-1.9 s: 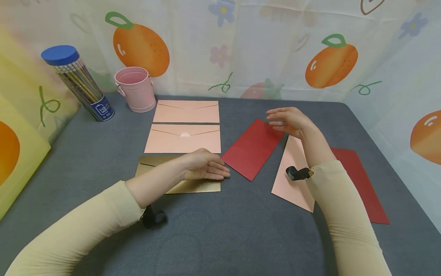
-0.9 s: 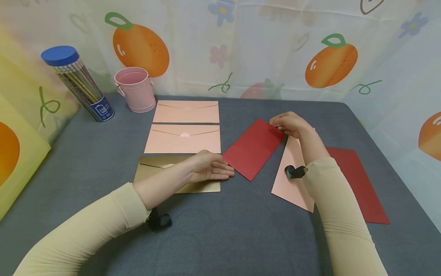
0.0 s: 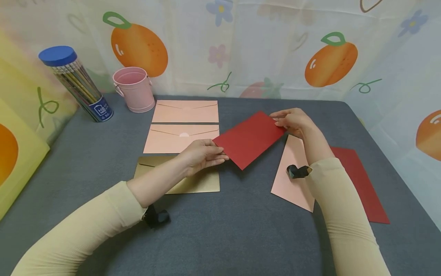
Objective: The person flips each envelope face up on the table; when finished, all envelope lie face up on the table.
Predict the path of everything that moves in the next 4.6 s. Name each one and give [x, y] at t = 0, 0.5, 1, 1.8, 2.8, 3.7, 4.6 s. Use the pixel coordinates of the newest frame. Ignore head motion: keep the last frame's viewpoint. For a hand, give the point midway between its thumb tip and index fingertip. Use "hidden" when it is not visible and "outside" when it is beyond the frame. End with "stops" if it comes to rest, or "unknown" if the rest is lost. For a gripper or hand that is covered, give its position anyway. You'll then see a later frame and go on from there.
red envelope: [250, 139] [248, 131] [246, 123] [247, 120] [246, 105] [251, 102] [252, 110]
left hand: [218, 149] [212, 134] [210, 127] [209, 126] [210, 112] [212, 105] [216, 108]
right hand: [268, 119] [269, 116] [274, 115] [274, 112] [277, 109] [281, 107] [280, 113]

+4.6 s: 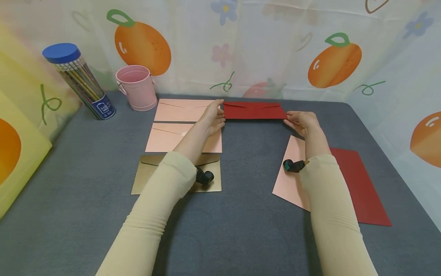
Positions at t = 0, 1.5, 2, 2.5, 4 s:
left hand: [219, 107] [220, 105] [241, 116] [269, 140] [278, 173]
right hand: [283, 114] [287, 112] [288, 115] [292, 123] [291, 143]

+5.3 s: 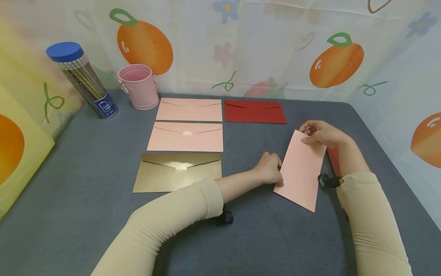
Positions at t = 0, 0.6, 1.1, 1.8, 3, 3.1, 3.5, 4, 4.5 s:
pink envelope: [301, 169] [303, 162] [296, 149] [277, 135] [252, 121] [252, 120] [255, 113] [257, 109] [252, 112]
left hand: [276, 176] [276, 163] [266, 145] [238, 133] [217, 112] [217, 110] [218, 105] [216, 105] [212, 107]
right hand: [295, 136] [300, 131] [301, 124] [293, 117] [281, 115] [282, 114] [286, 110] [288, 109] [281, 113]

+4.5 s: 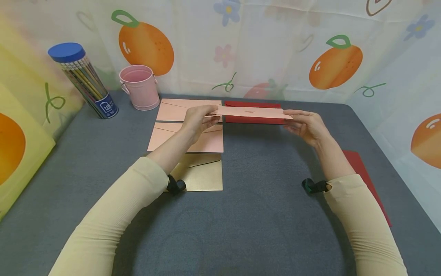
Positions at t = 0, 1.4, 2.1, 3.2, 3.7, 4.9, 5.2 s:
pink envelope: [252, 113] [245, 119] [250, 134] [256, 137] [262, 137] stops
left hand: [213, 108] [208, 109] [229, 131] [224, 140] [221, 133] [227, 134] [225, 135]
right hand: [281, 114] [270, 128] [257, 134] [276, 126] [284, 137] [286, 139] [286, 141]

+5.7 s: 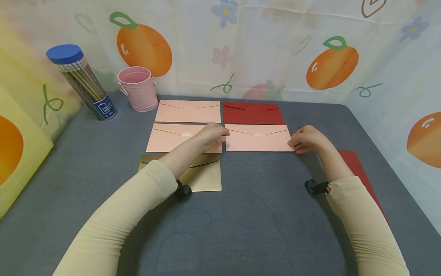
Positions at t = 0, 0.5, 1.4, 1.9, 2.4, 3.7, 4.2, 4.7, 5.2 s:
red envelope: [356, 169] [356, 169] [356, 169] [356, 169] [356, 169] [354, 176] [342, 162] [319, 162] [306, 160]
left hand: [224, 133] [224, 134] [252, 139] [288, 154] [311, 170] [308, 172] [300, 157] [288, 146] [275, 139]
right hand: [284, 143] [284, 141] [309, 144] [340, 150] [360, 167] [356, 162] [343, 146] [317, 141] [307, 141]

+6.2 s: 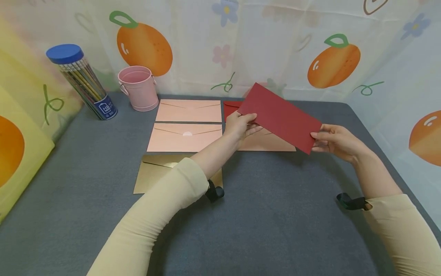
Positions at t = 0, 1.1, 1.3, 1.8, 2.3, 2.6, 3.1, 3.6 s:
red envelope: [281, 118] [279, 116] [273, 124] [272, 134] [269, 143] [270, 148] [269, 161] [268, 169]
left hand: [252, 113] [235, 122] [234, 122] [230, 122] [231, 130] [231, 132] [229, 147] [228, 154]
right hand: [305, 134] [308, 127] [306, 127] [302, 134] [301, 133] [298, 134] [296, 146] [296, 155]

